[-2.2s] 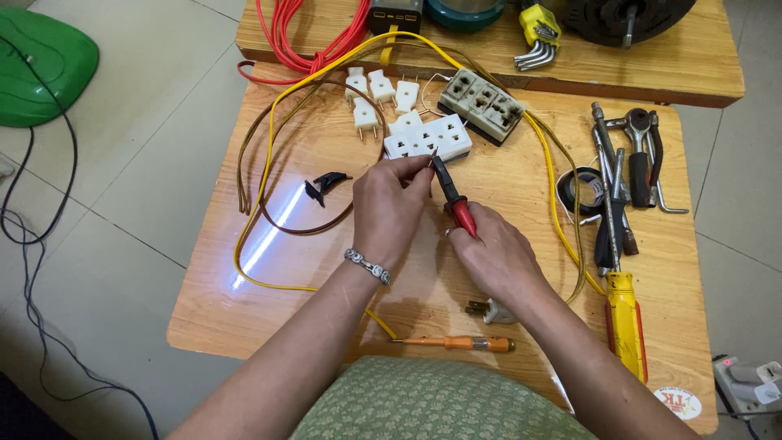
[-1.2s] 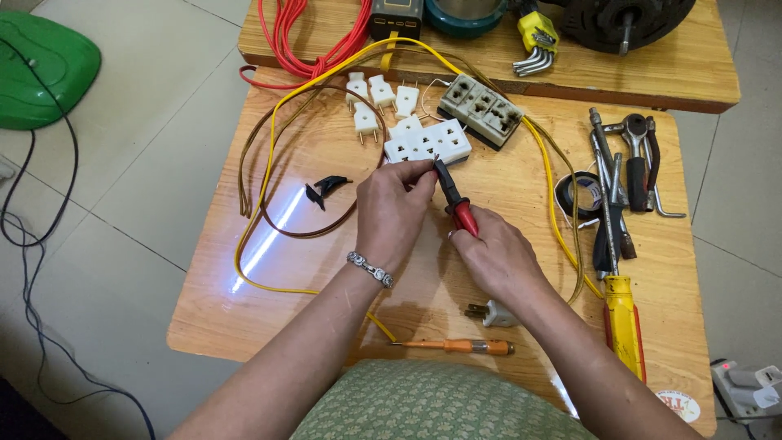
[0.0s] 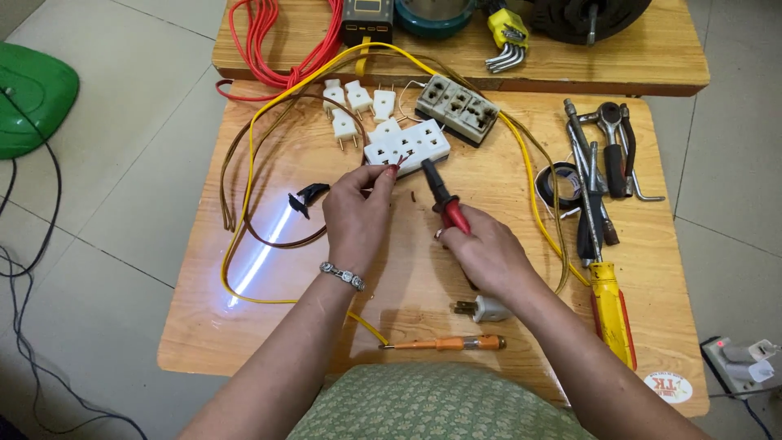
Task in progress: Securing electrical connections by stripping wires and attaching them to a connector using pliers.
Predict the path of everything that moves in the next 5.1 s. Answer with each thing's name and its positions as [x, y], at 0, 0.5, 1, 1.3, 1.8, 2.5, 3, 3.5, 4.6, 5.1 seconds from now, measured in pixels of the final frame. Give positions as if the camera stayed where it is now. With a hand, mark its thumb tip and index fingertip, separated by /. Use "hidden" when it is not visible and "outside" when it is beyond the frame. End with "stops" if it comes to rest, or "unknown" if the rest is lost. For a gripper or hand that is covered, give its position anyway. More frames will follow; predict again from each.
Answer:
red and black pliers: [450, 209] [494, 193] [487, 189] [488, 189] [480, 188] [488, 186] [483, 202] [453, 205] [433, 213] [434, 214]
short brown wire: [393, 170] [443, 203] [436, 206] [436, 206] [419, 212] [429, 202] [430, 203] [381, 176] [387, 172] [406, 174]
left hand: [388, 177]/[393, 172] [435, 206]/[442, 215] [430, 206]/[436, 218] [429, 207]/[436, 220] [408, 200]/[419, 206] [439, 216]/[438, 213] [440, 214]/[433, 209] [391, 177]/[396, 185] [392, 176]/[384, 166] [412, 183]/[399, 176]
right hand: [444, 241]/[443, 236] [464, 210]/[471, 187] [449, 208]/[466, 188] [449, 208]/[466, 187] [442, 213]/[455, 187] [453, 205]/[467, 186] [452, 211]/[460, 198] [433, 216]/[428, 199] [428, 249]/[412, 224] [427, 250]/[418, 231]

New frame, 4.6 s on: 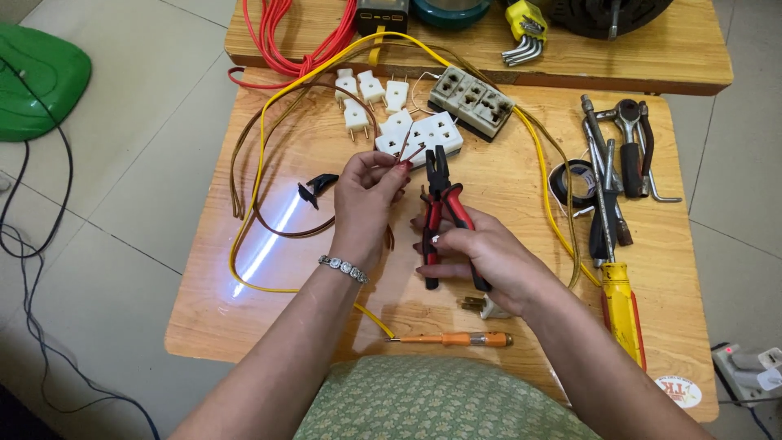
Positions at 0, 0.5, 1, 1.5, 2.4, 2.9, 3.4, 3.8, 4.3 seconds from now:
short brown wire: [398, 164] [417, 166] [422, 164] [426, 168] [421, 172] [417, 173] [414, 173] [419, 175] [418, 187]
left hand: [403, 169]/[396, 158] [423, 176]/[411, 168] [419, 179]/[416, 167] [418, 184]/[419, 172] [416, 188]/[419, 184] [419, 185]/[418, 191] [416, 185]/[414, 196] [415, 190]/[419, 169] [415, 195]/[414, 190]
right hand: [438, 244]/[422, 218] [437, 244]/[428, 226] [437, 243]/[433, 236] [439, 244]/[431, 235] [432, 251]/[429, 240] stops

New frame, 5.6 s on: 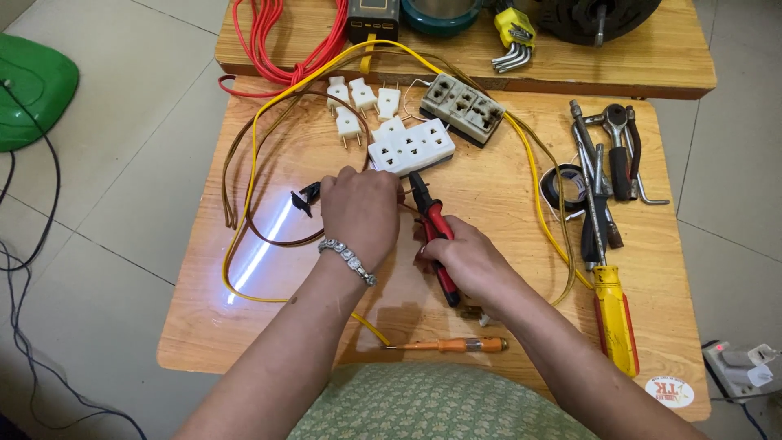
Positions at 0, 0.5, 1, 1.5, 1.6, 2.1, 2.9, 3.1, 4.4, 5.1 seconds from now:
short brown wire: [404, 199] [409, 186] [411, 184] [408, 182] [408, 182] [407, 185] [410, 187] [407, 183] [407, 185] [407, 190]
left hand: [386, 199]/[393, 198] [404, 190]/[410, 165] [408, 194]/[412, 186] [403, 191]/[410, 187] [402, 190]/[409, 188] [401, 191]/[410, 192] [407, 194]/[410, 186] [402, 188]/[410, 185] [402, 186]/[410, 190] [401, 192]/[408, 197]

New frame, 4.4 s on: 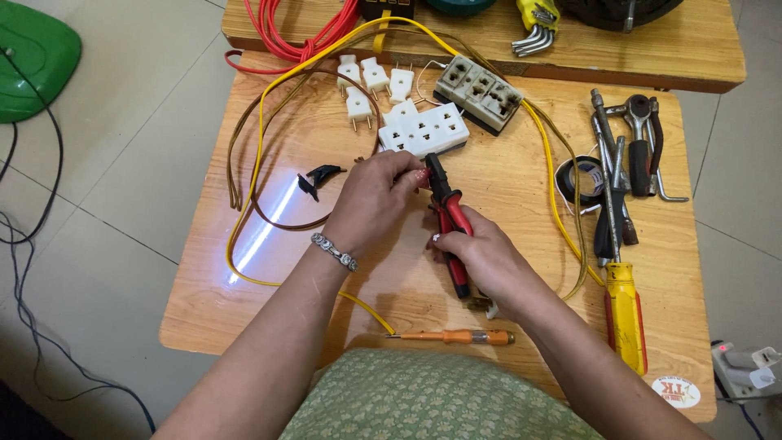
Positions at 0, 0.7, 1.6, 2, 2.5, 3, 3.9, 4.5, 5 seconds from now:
right hand: [427, 244]/[428, 238] [432, 240]/[428, 234] [430, 234]/[429, 234] [432, 228]/[431, 232] [436, 227]/[431, 228] [430, 228]/[428, 230] stops

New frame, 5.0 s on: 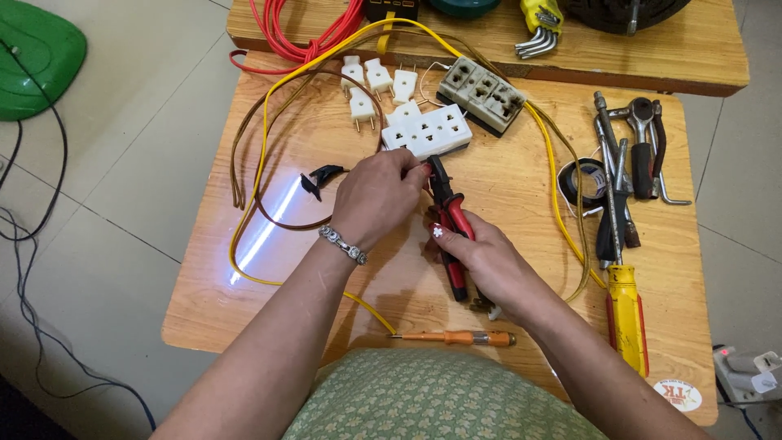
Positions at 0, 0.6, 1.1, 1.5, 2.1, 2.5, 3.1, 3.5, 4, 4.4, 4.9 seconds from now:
short brown wire: [426, 167] [432, 171] [430, 166] [426, 162] [426, 162] [429, 163] [409, 153] [416, 153] stops
left hand: [415, 175]/[418, 185] [421, 176]/[425, 178] [425, 173]/[428, 173] [419, 164]/[422, 179] [418, 165]/[423, 177] [420, 168]/[423, 177] [399, 159]/[412, 154] [414, 166]/[420, 149] [412, 169]/[419, 158] stops
right hand: [429, 231]/[426, 239] [437, 223]/[430, 227] [438, 222]/[430, 222] [435, 226]/[428, 222] [431, 224]/[430, 228] [436, 224]/[430, 224] [442, 220]/[435, 214] [437, 224]/[437, 205] [432, 227]/[436, 204] [429, 231]/[435, 208] [432, 228]/[446, 193]

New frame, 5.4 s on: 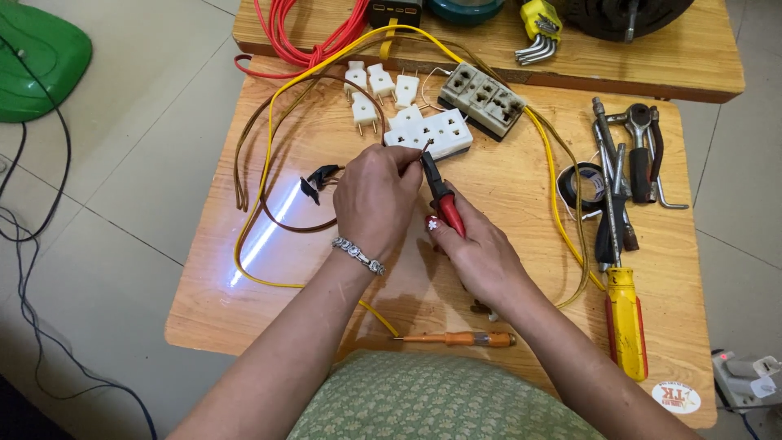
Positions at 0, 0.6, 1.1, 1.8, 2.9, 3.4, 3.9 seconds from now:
red and black pliers: [446, 207] [447, 207] [446, 208] [462, 202] [489, 203] [462, 213] [471, 210]
short brown wire: [422, 153] [422, 154] [420, 156] [423, 168] [419, 164] [414, 158] [420, 180]
left hand: [412, 168]/[417, 157] [413, 171]/[417, 160] [412, 174]/[417, 164] [422, 180]/[430, 169] [415, 174]/[420, 165] [413, 181]/[416, 167] [413, 191]/[418, 177]
right hand: [431, 228]/[445, 190] [431, 228]/[443, 192] [431, 231]/[439, 201] [444, 224]/[450, 204] [476, 219]/[499, 206] [453, 233]/[444, 215] [461, 225]/[449, 207]

